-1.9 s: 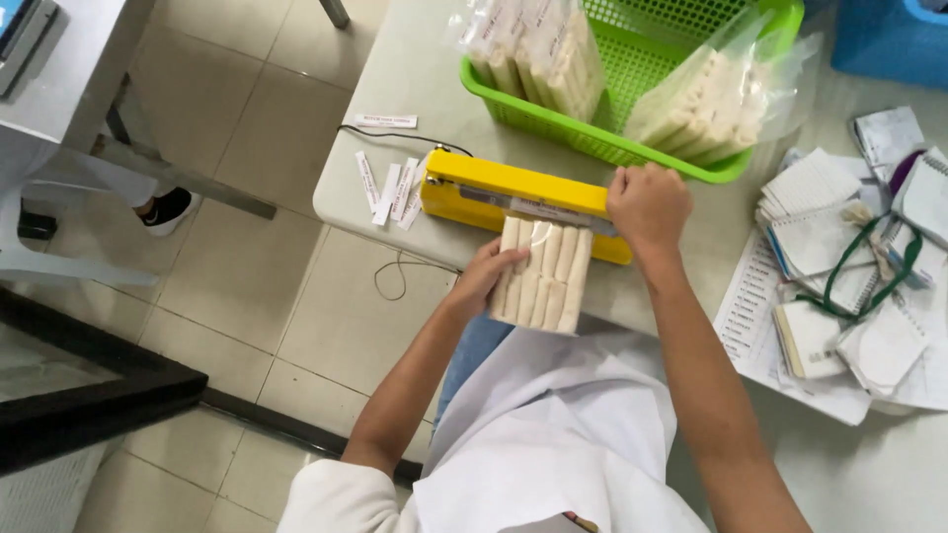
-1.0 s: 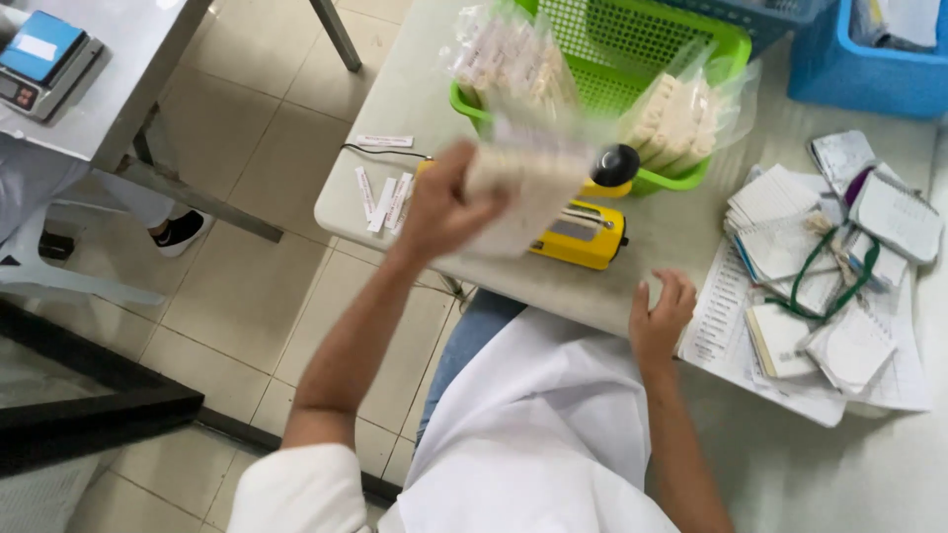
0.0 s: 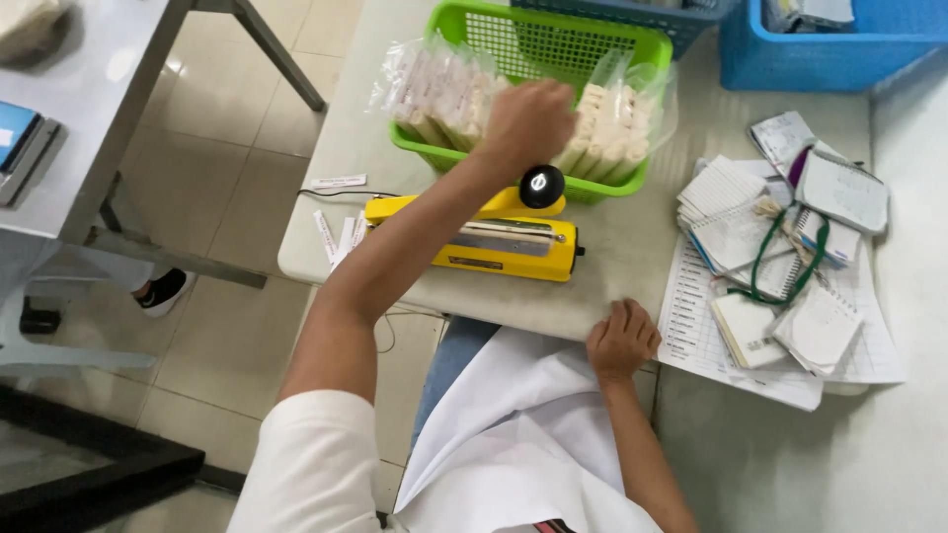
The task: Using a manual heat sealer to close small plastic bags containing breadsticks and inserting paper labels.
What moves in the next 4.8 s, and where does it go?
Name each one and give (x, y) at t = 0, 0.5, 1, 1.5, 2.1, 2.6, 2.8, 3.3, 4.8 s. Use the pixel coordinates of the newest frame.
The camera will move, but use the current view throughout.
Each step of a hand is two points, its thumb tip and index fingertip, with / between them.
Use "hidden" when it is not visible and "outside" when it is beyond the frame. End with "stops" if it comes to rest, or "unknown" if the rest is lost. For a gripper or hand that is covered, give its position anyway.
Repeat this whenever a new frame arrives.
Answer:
clear bag of breadsticks: (585, 130) (602, 130) (722, 114) (618, 293) (605, 337) (593, 317) (580, 333) (591, 309) (579, 300)
left hand: (554, 108)/(551, 116) (592, 126)/(585, 132) (679, 43)/(641, 92) (589, 308)/(596, 298) (587, 309)/(599, 282) (582, 296)/(594, 270) (566, 315)/(581, 280) (575, 292)/(586, 259) (544, 315)/(547, 286)
right hand: (615, 316)/(616, 303) (612, 318)/(615, 302) (676, 259)/(785, 199) (625, 302)/(635, 273) (600, 310)/(619, 287) (587, 298)/(604, 270) (576, 310)/(595, 281) (589, 296)/(610, 269) (575, 327)/(599, 281)

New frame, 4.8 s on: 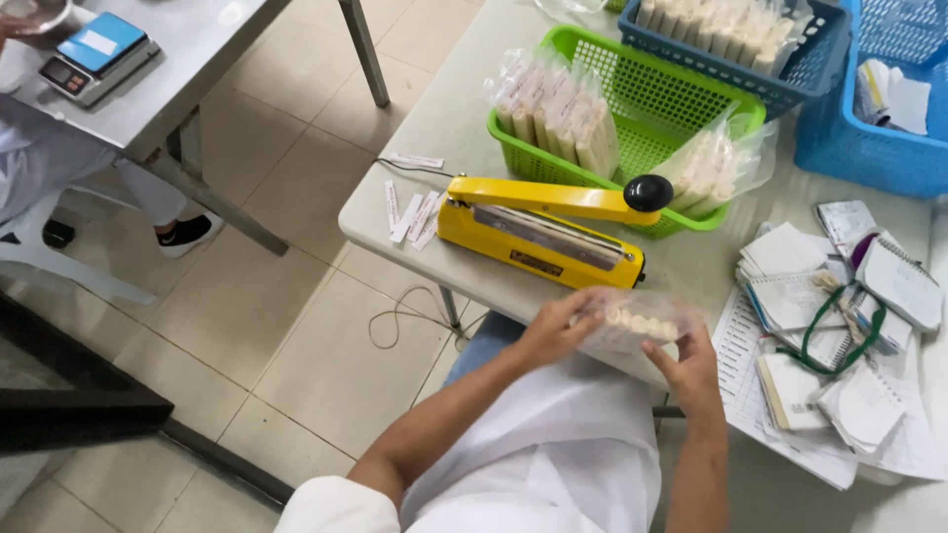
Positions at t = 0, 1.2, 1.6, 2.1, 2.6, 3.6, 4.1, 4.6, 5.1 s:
clear bag of breadsticks: (637, 323) (632, 338) (623, 331) (615, 332) (617, 330) (623, 345) (615, 349) (615, 360) (589, 331)
left hand: (609, 325)/(616, 298) (609, 329)/(626, 313) (596, 311)/(623, 306) (602, 312)/(606, 302) (601, 318)/(608, 304) (596, 327)/(610, 320) (592, 326)/(602, 322) (581, 393)/(606, 333) (570, 333)/(574, 300)
right hand: (635, 345)/(665, 308) (659, 340)/(652, 325) (662, 331)/(655, 325) (641, 334)/(641, 315) (653, 332)/(643, 326) (646, 342)/(637, 336) (644, 346)/(636, 340) (680, 353)/(659, 349) (660, 284)/(653, 291)

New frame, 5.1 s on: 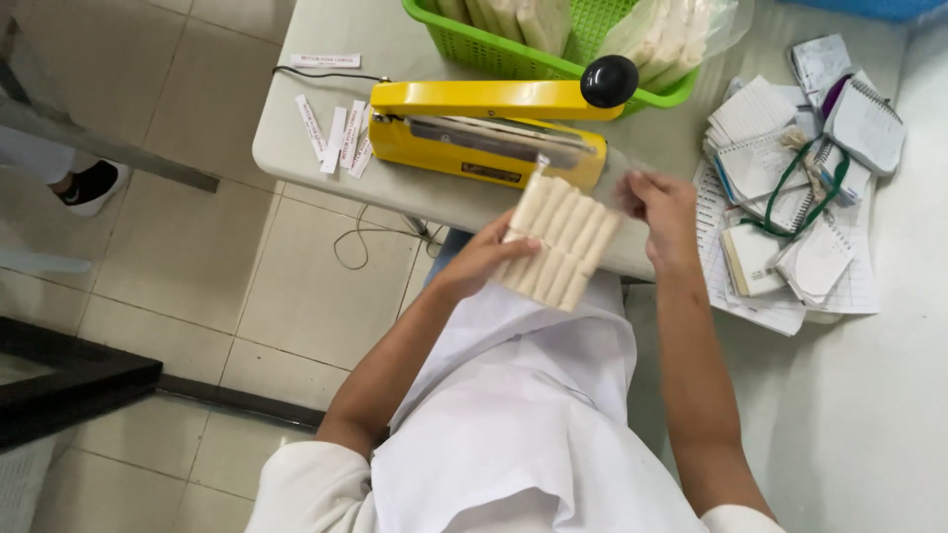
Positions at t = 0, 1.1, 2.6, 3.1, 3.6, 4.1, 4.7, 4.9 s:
clear bag of breadsticks: (560, 238) (494, 187) (494, 181) (499, 191) (562, 214) (554, 204) stops
yellow heat sealer lever with black knob: (498, 98) (498, 98) (489, 117) (493, 97) stops
white printed paper label strip: (311, 126) (311, 126) (311, 126) (311, 126) (311, 126) (311, 126) (298, 103) (313, 130)
left hand: (541, 248)/(541, 208) (473, 184)/(474, 167) (475, 182)/(471, 157) (482, 200)/(474, 160) (534, 232)/(543, 187) (354, 164)/(355, 153) (310, 111)/(282, 87) (308, 117)/(308, 99)
right hand: (631, 173)/(623, 182) outside/(615, 24) (602, 99)/(596, 124) (606, 63)/(612, 67) (582, 215)/(589, 202) (592, 209)/(595, 203) stops

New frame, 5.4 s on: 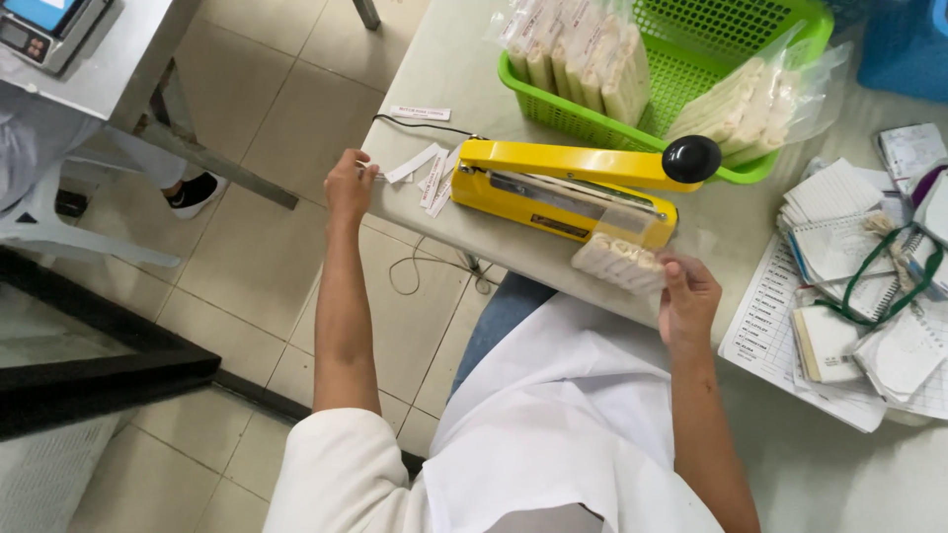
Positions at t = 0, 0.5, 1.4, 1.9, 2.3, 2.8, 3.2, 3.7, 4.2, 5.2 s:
clear bag of breadsticks: (621, 259) (627, 256) (628, 260) (629, 260) (644, 265) (637, 266) (643, 266) (642, 264) (627, 277) (572, 258)
white printed paper label strip: (372, 175) (390, 197) (685, 245) (679, 236) (688, 256) (672, 261) (662, 256) (656, 251) (643, 249) (595, 205)
left hand: (375, 167)/(367, 162) (375, 189)/(369, 189) (667, 209)/(654, 222) (664, 194)/(652, 209) (684, 234)/(664, 236) (644, 254)/(655, 247) (629, 260)/(646, 246) (628, 253)/(649, 234) (624, 284)/(617, 269) (568, 224)/(570, 227)
right hand: (667, 261)/(665, 261) (670, 236)/(669, 247) (661, 261)/(661, 246) (659, 264)/(659, 247) (657, 258)/(660, 256) (652, 265)/(654, 258) (676, 259)/(659, 252) (701, 253)/(663, 248) (698, 246)/(674, 253) (653, 165)/(674, 188)

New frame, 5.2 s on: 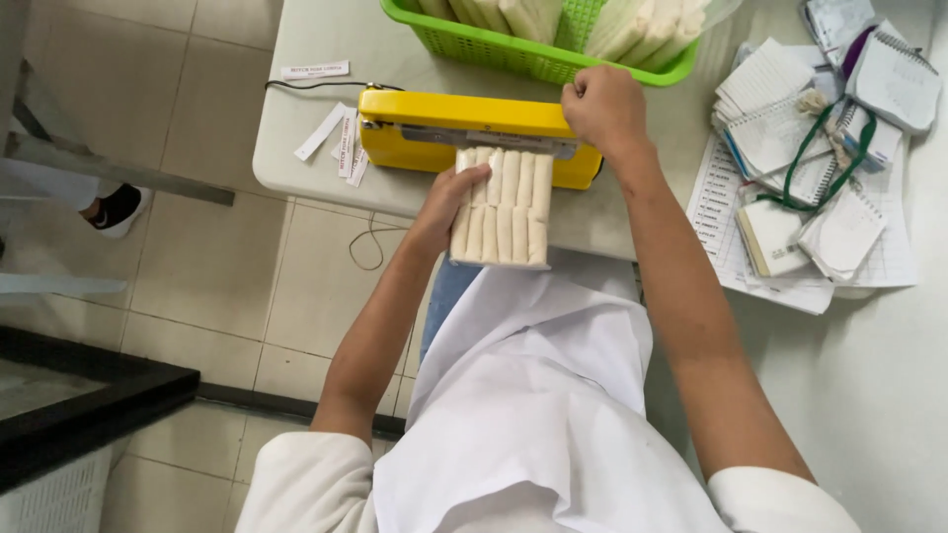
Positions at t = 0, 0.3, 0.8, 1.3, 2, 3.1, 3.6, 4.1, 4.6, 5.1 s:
clear bag of breadsticks: (502, 204) (505, 202) (505, 204) (504, 204) (494, 214) (553, 8) outside stops
clear bag of breadsticks: (616, 28) (616, 28) (616, 28) (616, 28) (616, 28) (616, 28) outside (808, 44) (626, 225) (619, 216)
white printed paper label strip: (514, 142) (509, 135) (507, 138) (507, 134) (509, 163) hidden hidden hidden hidden hidden
left hand: (488, 169)/(495, 172) (488, 170)/(491, 168) (487, 172)/(491, 168) (488, 173)/(490, 167) (507, 201)/(500, 183) outside outside outside (600, 242)/(613, 188) (605, 239)/(608, 207)
right hand: (570, 86)/(593, 107) (574, 86)/(593, 107) (578, 95)/(591, 108) (578, 82)/(591, 109) (574, 64)/(578, 60) (628, 219)/(635, 197) (632, 222)/(638, 199) (701, 153)/(796, 94) (614, 250)/(626, 221) (624, 245)/(637, 221)

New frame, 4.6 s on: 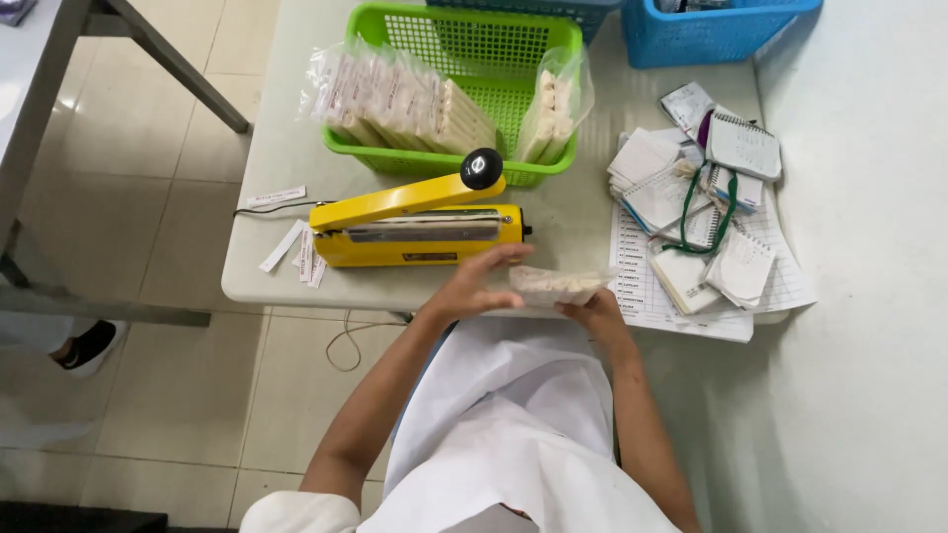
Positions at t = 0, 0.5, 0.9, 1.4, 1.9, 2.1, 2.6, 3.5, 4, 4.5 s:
clear bag of breadsticks: (558, 286) (550, 279) (545, 295) (564, 375) (538, 319) (485, 287) (445, 275) (442, 274) (443, 279) (457, 279)
left hand: (525, 301)/(528, 255) (534, 299)/(532, 272) (526, 291)/(529, 286) (500, 405)/(546, 334) (517, 324)/(516, 296) (466, 295)/(464, 270) (427, 288)/(420, 263) (423, 277)/(417, 255) (419, 275)/(414, 251) (440, 296)/(423, 248)
right hand: (554, 310)/(561, 282) (556, 303)/(563, 280) (569, 297)/(561, 290) (600, 364)/(584, 340) (574, 248)/(574, 251) (508, 214)/(510, 213) (481, 195)/(475, 184) (488, 181)/(496, 205) (491, 181)/(495, 203) (521, 218)/(504, 237)

